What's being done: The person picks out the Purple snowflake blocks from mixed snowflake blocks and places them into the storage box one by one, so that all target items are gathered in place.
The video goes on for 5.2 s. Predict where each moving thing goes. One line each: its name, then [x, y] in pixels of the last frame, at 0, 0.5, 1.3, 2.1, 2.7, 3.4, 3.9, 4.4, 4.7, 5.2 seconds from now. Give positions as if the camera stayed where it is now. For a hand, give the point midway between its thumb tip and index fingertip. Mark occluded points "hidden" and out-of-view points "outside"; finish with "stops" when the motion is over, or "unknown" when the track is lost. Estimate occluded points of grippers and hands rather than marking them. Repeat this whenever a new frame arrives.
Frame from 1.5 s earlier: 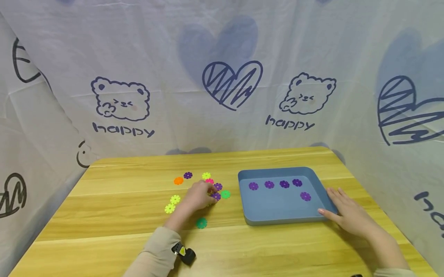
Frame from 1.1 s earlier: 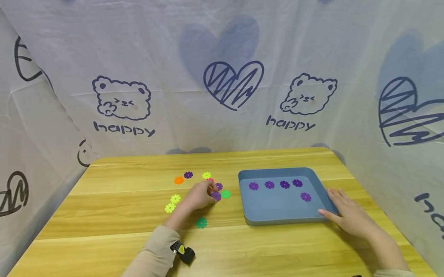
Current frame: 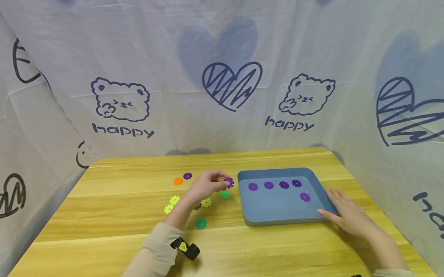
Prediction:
purple snowflake block: [229, 183] [255, 182] [289, 193] [290, 198] stops
left hand: [228, 180] [253, 178] [283, 189] [283, 192] [284, 190] [254, 189] [217, 182] [198, 183] [196, 188] [194, 190]

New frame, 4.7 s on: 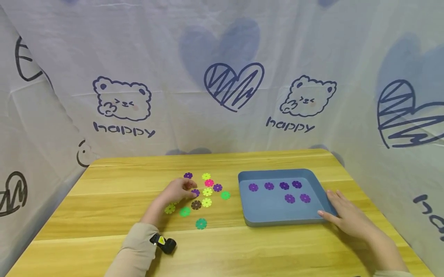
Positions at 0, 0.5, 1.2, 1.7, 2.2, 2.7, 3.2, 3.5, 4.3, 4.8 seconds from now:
purple snowflake block: [195, 193] [194, 192] [199, 192] [214, 186] [242, 184] [268, 190] [275, 197] stops
left hand: [196, 188] [194, 190] [198, 186] [212, 182] [240, 180] [264, 185] [270, 192] [269, 193] [263, 189] [235, 181]

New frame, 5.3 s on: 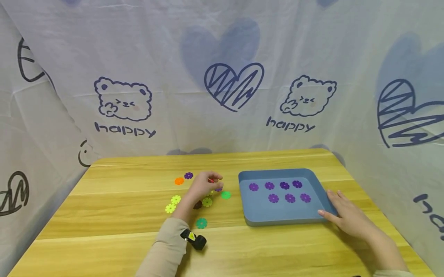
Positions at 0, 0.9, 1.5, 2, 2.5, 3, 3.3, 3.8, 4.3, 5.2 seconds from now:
purple snowflake block: [219, 189] [218, 187] [219, 185] [230, 179] [249, 184] [257, 189] [261, 196] stops
left hand: [221, 179] [218, 185] [218, 179] [229, 175] [246, 179] [254, 184] [259, 190] [259, 192] [254, 181] [207, 166]

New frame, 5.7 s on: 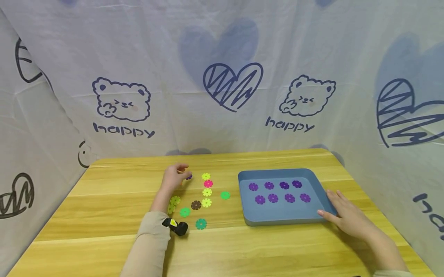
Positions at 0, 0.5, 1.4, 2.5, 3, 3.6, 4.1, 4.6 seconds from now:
dark purple snowflake block: [189, 176] [188, 175] [195, 173] [246, 182] [269, 197] [270, 209] stops
left hand: [190, 168] [189, 172] [195, 168] [243, 177] [263, 190] [265, 198] [259, 192] [228, 185]

